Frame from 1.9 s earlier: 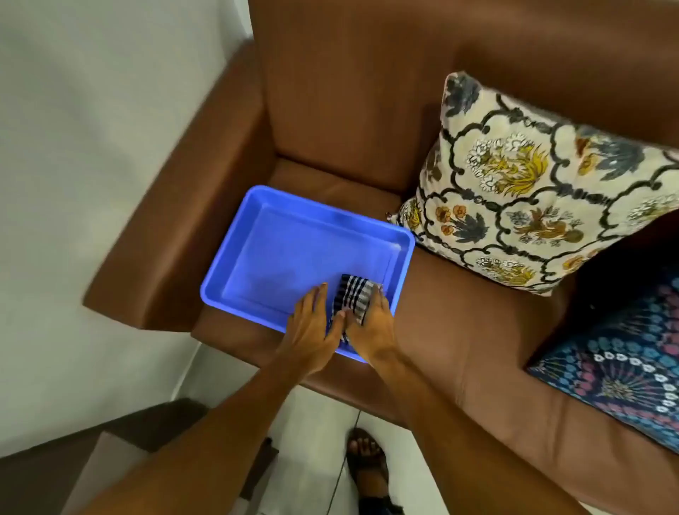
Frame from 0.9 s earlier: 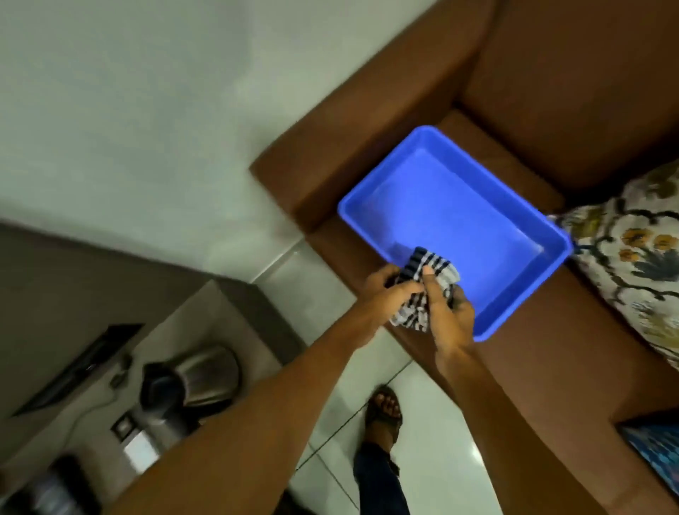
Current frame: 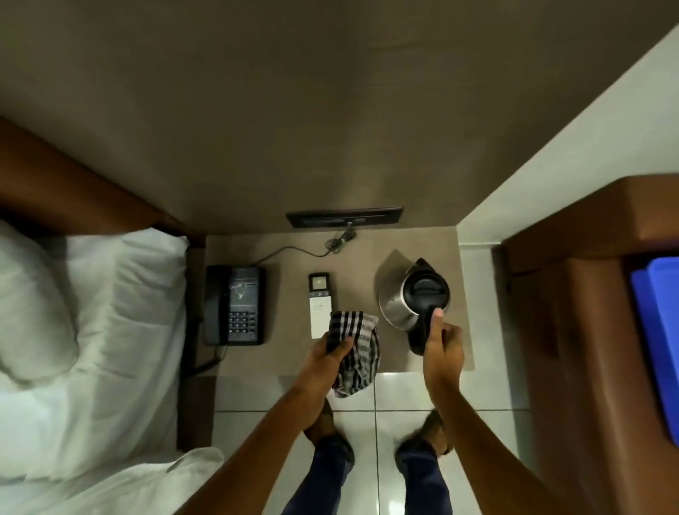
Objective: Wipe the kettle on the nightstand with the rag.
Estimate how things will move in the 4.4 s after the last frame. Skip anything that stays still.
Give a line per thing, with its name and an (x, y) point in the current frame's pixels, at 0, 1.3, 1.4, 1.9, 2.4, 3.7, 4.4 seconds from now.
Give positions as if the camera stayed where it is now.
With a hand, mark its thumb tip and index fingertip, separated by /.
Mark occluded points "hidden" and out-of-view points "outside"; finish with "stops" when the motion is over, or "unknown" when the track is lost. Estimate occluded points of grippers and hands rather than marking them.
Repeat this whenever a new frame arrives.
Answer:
black and white checked rag: (355, 350) (311, 256) (263, 247) (289, 197) (314, 168) (325, 267) (294, 224)
steel kettle with black handle: (414, 297) (410, 300) (371, 329) (490, 278) (553, 263) (617, 258) (467, 354)
left hand: (350, 338)/(348, 334) (329, 344)/(379, 234) (261, 305)/(283, 231) (302, 238)/(317, 159) (356, 290)/(399, 126) (338, 405)/(436, 265) (294, 353)/(420, 207)
right hand: (436, 316)/(427, 327) (532, 302)/(466, 353) (509, 322)/(461, 372) outside/(627, 388) outside/(648, 348) outside (648, 364)/(553, 453)

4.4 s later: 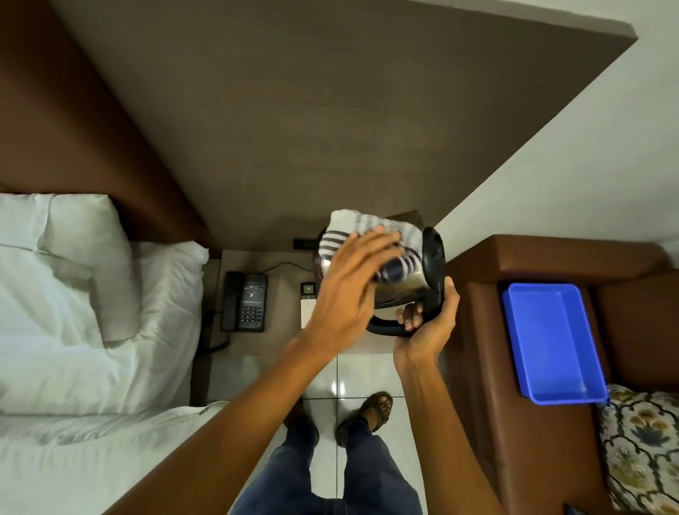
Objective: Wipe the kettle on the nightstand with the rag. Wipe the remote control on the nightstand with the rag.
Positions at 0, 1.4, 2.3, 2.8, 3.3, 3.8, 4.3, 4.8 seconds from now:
black and white checked rag: (371, 244) (381, 246) (313, 308) (292, 330) (286, 338) (290, 341) (290, 322) (289, 307)
steel kettle with black handle: (401, 274) (414, 250) (404, 280) (377, 294) (370, 304) stops
left hand: (364, 273)/(394, 243) (380, 273)/(397, 244) (306, 313)/(309, 296) (282, 329)/(280, 319) (276, 338)/(278, 327) (280, 340)/(284, 329) (281, 319)/(279, 310) (281, 305)/(280, 296)
right hand: (439, 281)/(420, 305) (451, 255)/(435, 269) (433, 284)/(423, 303) (397, 301)/(386, 314) (386, 314)/(375, 323) (385, 318)/(378, 323) (315, 307)/(323, 303) (296, 313)/(318, 296)

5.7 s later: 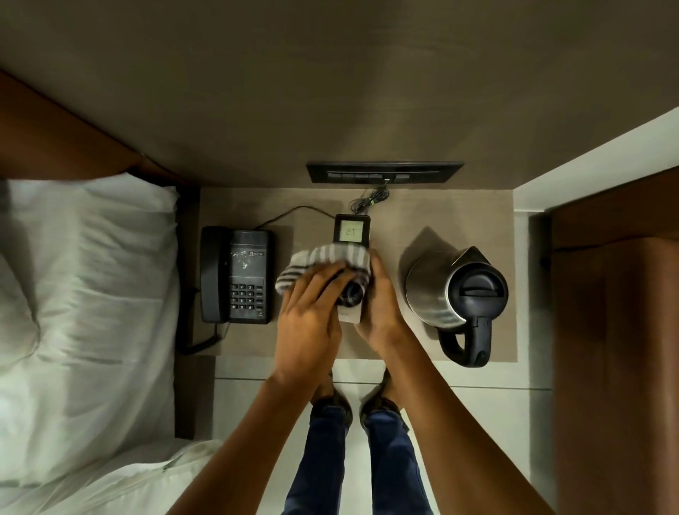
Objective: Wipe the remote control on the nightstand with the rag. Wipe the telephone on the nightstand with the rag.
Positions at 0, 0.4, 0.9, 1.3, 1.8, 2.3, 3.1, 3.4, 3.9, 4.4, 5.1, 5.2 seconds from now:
black and white checked rag: (326, 269) (338, 235) (330, 240) (336, 313) (341, 241) (331, 357) (325, 367) (320, 360) (298, 346) (280, 337) (224, 241) (227, 247)
white and black remote control: (351, 265) (345, 280) (344, 281) (348, 274) (346, 285) (340, 287) (335, 279) (336, 278) (335, 279) (333, 280) (329, 274) (329, 274)
left hand: (332, 301)/(345, 274) (330, 246)/(336, 216) (325, 267)/(320, 245) (326, 338)/(336, 309) (330, 271)/(348, 234) (319, 374)/(329, 358) (314, 373)/(323, 364) (307, 367)/(318, 356) (284, 355)/(296, 344) (267, 346)/(278, 335) (249, 261)/(245, 232) (244, 268)/(245, 239)
right hand: (370, 251)/(333, 254) (354, 259)/(327, 255) (362, 262)/(327, 263) (366, 256)/(332, 264) (350, 263)/(320, 264) (348, 265)/(317, 270) (336, 268)/(328, 280) (335, 268)/(336, 281) (333, 273)/(346, 270) (330, 271)/(349, 270) (267, 245)/(274, 231) (266, 246)/(274, 230)

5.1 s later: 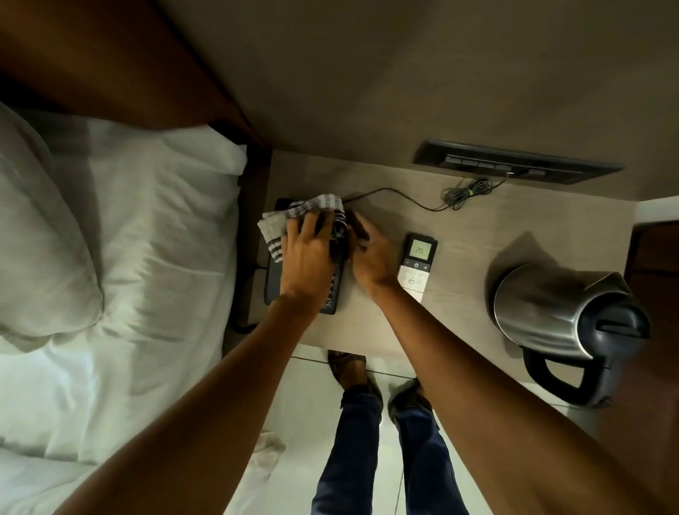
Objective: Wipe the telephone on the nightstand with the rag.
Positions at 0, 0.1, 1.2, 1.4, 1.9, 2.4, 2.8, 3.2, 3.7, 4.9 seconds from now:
black and white checked rag: (304, 220) (306, 226) (300, 270) (307, 230) (329, 249) (324, 293) (313, 219) (318, 236) (311, 263) (305, 303)
left hand: (330, 246)/(328, 211) (324, 254)/(326, 220) (311, 303)/(320, 269) (319, 263)/(326, 233) (318, 271)/(325, 240) (314, 320)/(333, 288) (324, 243)/(328, 215) (318, 271)/(318, 237) (309, 293)/(320, 260) (297, 333)/(317, 300)

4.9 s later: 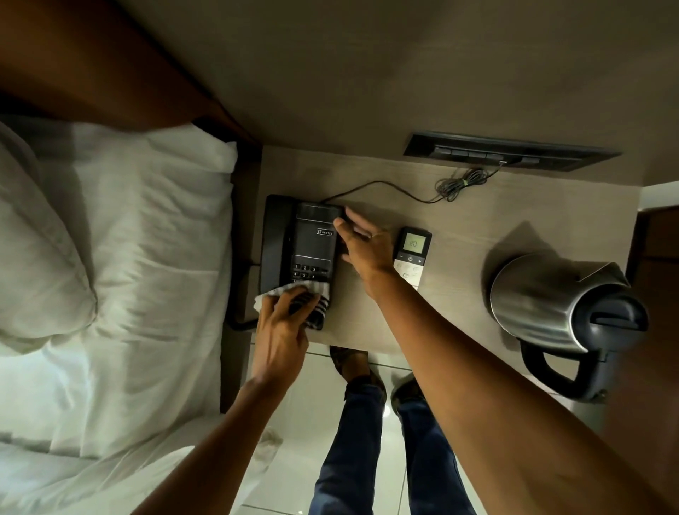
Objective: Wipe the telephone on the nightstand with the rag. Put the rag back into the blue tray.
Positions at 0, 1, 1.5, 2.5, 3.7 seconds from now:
black and white checked rag: (298, 299) (302, 230) (300, 327) outside outside
left hand: (291, 329)/(310, 297) (309, 262)/(322, 233) (290, 351)/(319, 327) outside outside
right hand: (338, 221)/(348, 208) (339, 222)/(347, 207) (338, 235)/(345, 229) outside outside

